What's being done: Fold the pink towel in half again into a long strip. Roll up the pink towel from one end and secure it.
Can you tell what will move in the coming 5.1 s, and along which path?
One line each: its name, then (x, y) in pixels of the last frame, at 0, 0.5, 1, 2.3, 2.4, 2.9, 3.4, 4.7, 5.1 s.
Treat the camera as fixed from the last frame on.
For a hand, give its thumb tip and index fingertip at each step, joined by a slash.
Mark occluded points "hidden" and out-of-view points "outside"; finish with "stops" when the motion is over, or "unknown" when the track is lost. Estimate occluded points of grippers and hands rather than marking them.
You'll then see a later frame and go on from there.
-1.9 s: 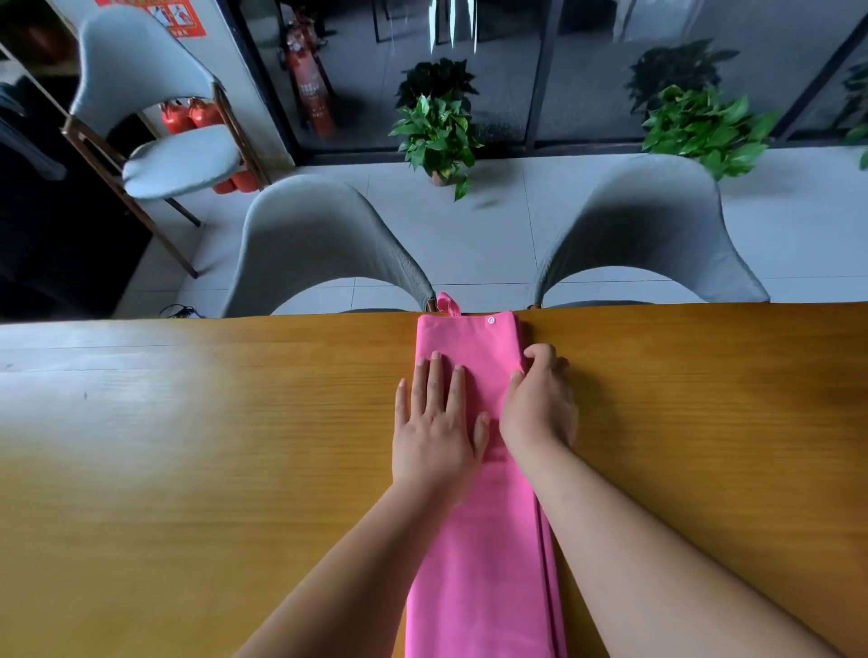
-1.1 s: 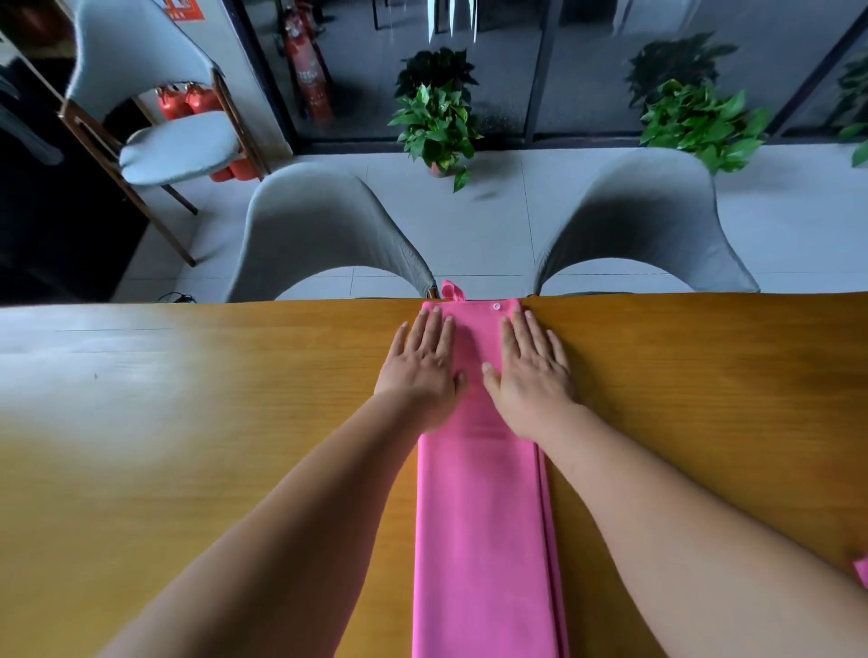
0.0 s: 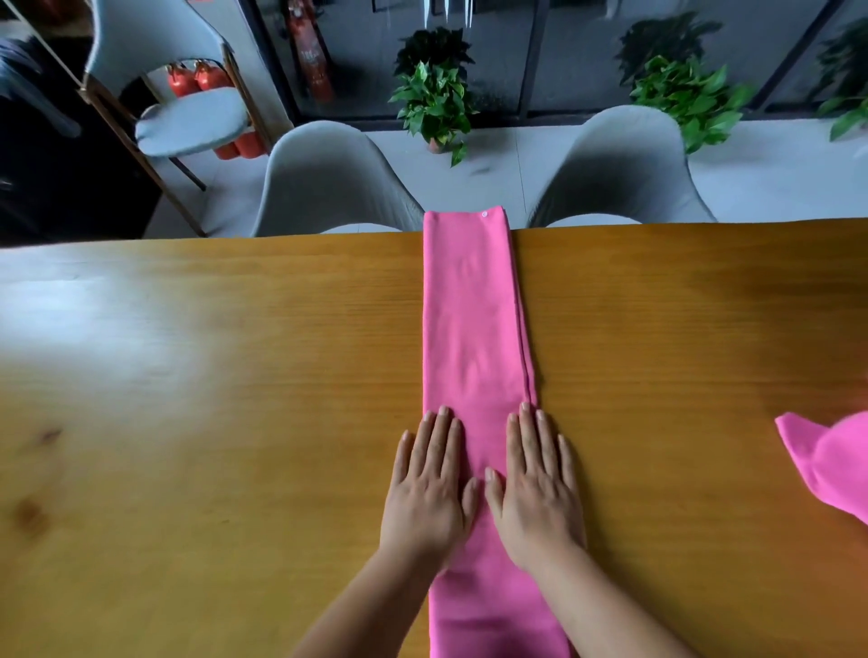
pink towel: (480, 414) (482, 449) (481, 475) (505, 546) (505, 547) (506, 542) (501, 528) stops
left hand: (472, 475)/(449, 424) (470, 596)/(453, 524) outside/(468, 578) outside outside outside outside outside outside
right hand: (495, 470)/(523, 420) (494, 593)/(526, 528) outside/(533, 584) outside outside outside outside outside outside

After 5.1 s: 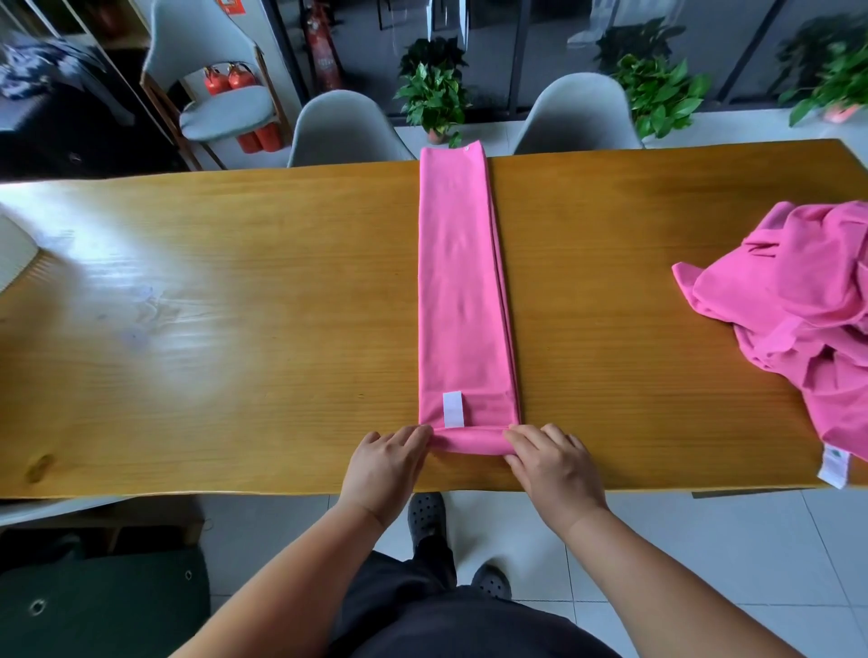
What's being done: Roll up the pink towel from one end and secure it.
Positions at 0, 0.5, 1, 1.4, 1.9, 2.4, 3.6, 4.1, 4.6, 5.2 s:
pink towel: (462, 301) (464, 308) (462, 308) (463, 308) (463, 317) (463, 318) (463, 324) (463, 321) (464, 336) (459, 345)
left hand: (425, 444)/(425, 435) (424, 426)/(422, 432) (420, 445)/(431, 437) (439, 456)/(437, 436) (429, 432)/(421, 433) (427, 445)/(432, 434) (428, 425)/(422, 413) (428, 445)/(426, 411) (423, 415)/(414, 429) (422, 430)/(422, 433)
right hand: (514, 459)/(512, 437) (513, 424)/(519, 424) (532, 445)/(516, 433) (516, 464)/(515, 429) (514, 428)/(516, 422) (524, 452)/(510, 429) (505, 435)/(509, 425) (510, 452)/(511, 413) (511, 415)/(520, 429) (498, 447)/(510, 424)

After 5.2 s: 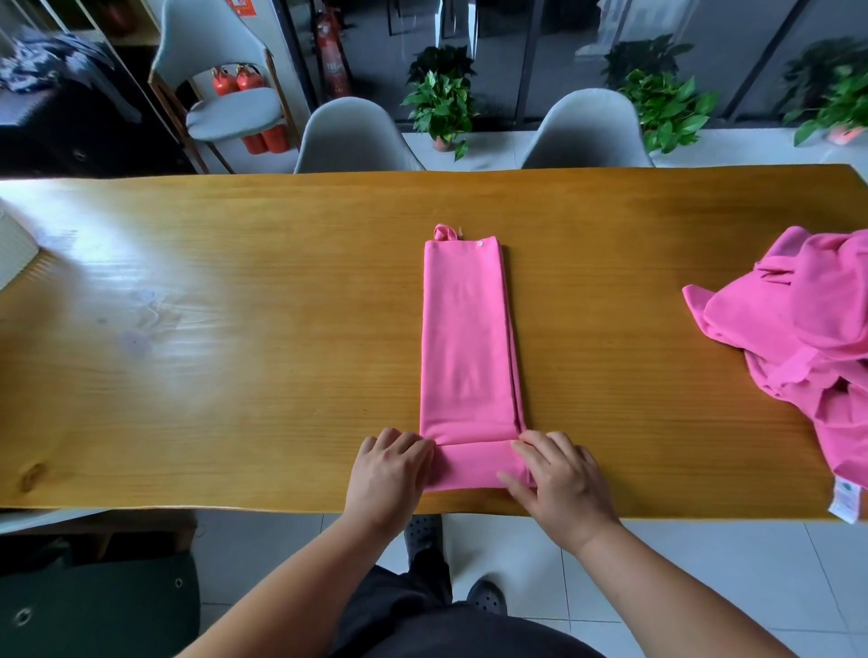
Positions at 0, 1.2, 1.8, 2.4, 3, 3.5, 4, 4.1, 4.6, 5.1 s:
left hand: (428, 450)/(428, 453) (439, 431)/(437, 415) (446, 463)/(436, 414) (445, 408)/(423, 418) (450, 437)/(436, 400) (444, 399)/(427, 385) (444, 381)/(436, 371) (446, 403)/(439, 371) (446, 384)/(434, 355) (455, 381)/(430, 363)
right hand: (505, 471)/(518, 446) (510, 421)/(526, 416) (497, 472)/(514, 418) (505, 413)/(533, 422) (490, 440)/(513, 401) (492, 408)/(517, 385) (496, 375)/(529, 382) (497, 370)/(524, 371) (481, 405)/(503, 359) (493, 376)/(519, 365)

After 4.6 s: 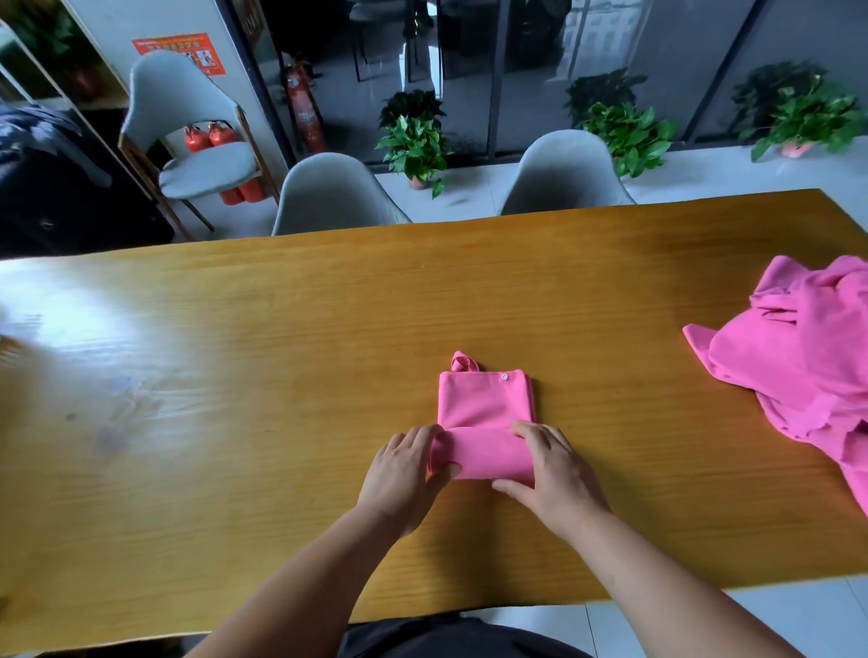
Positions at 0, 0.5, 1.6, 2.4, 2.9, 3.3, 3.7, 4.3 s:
pink towel: (484, 430) (489, 438) (471, 410) (388, 384) (376, 421) (365, 464) (330, 484) (221, 565)
left hand: (457, 462)/(440, 428) (467, 460)/(436, 437) (445, 395)/(427, 430) (415, 364)/(421, 366) (399, 410)/(414, 403) (393, 458)/(395, 439) (356, 474)/(366, 451) (242, 552)/(268, 515)
right hand: (496, 481)/(514, 425) (506, 450)/(531, 432) (479, 429)/(487, 384) (404, 400)/(413, 382) (412, 374)/(400, 389) (411, 381)/(409, 365) (386, 374)/(385, 377) (257, 456)/(255, 445)

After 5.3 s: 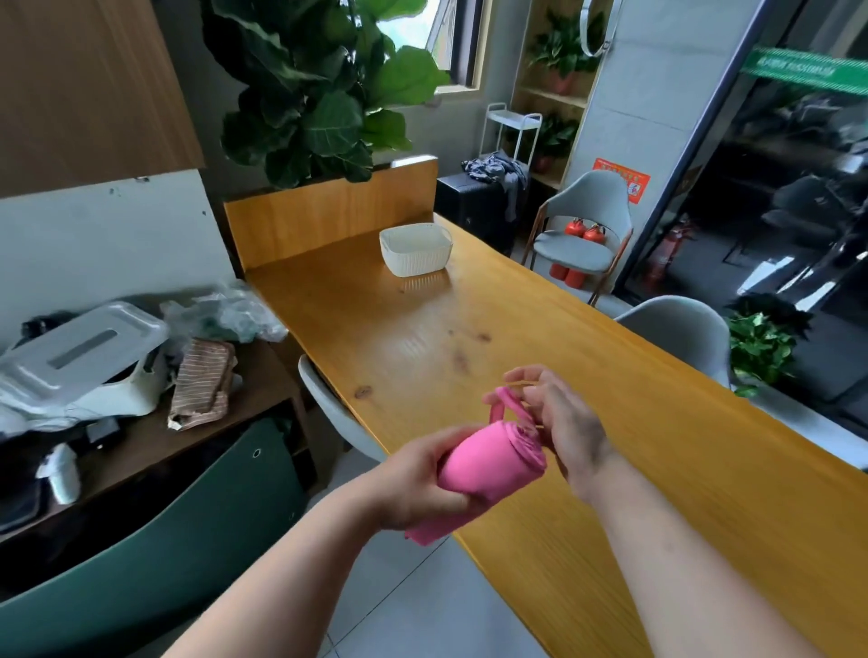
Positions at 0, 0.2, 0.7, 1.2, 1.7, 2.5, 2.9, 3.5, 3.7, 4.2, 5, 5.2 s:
pink towel: (477, 475) (444, 462) (374, 416) (341, 351) (342, 296) (373, 255) (390, 256) (436, 261) (443, 263) (437, 268) (433, 278) (433, 278)
white plastic storage basket: (415, 248) (415, 248) (415, 248) (415, 248) (415, 248) (415, 248) (415, 248) (418, 255) (419, 258) (439, 282) (443, 272) (442, 271)
left hand: (483, 498)/(495, 430) (446, 478)/(454, 426) (381, 422)/(380, 386) (347, 339)/(343, 321) (349, 292)/(341, 279) (367, 230)/(370, 242) (385, 219)/(387, 244) (394, 275)/(408, 274) (400, 271)/(413, 273) (404, 263)/(415, 260) (409, 264)/(423, 261) (410, 265)/(424, 262)
right hand: (526, 393)/(509, 382) (465, 397)/(457, 383) (412, 373)/(412, 367) (365, 291)/(381, 298) (341, 270)/(344, 249) (377, 230)/(393, 240) (377, 231)/(382, 238) (431, 238)/(434, 247) (439, 241)/(441, 249) (429, 251)/(459, 251) (426, 267)/(440, 264) (426, 267)/(440, 266)

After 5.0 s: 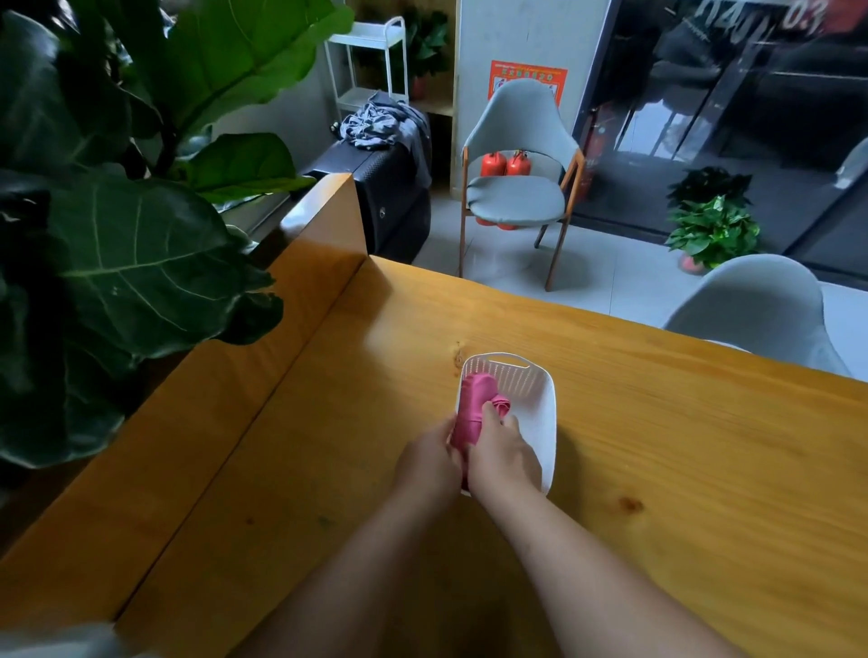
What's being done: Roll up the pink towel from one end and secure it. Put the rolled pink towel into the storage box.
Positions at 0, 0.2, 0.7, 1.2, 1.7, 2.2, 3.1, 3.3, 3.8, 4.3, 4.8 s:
white plastic storage basket: (510, 422) (507, 421) (503, 421) (494, 431) (494, 431) hidden hidden hidden hidden hidden hidden
left hand: (451, 446)/(463, 417) (454, 445)/(464, 417) (454, 461)/(462, 433) (580, 545)/(567, 466) outside outside outside outside outside unknown
right hand: (481, 432)/(491, 403) (481, 432)/(490, 406) (488, 466)/(480, 431) (632, 530)/(606, 483) outside outside outside unknown

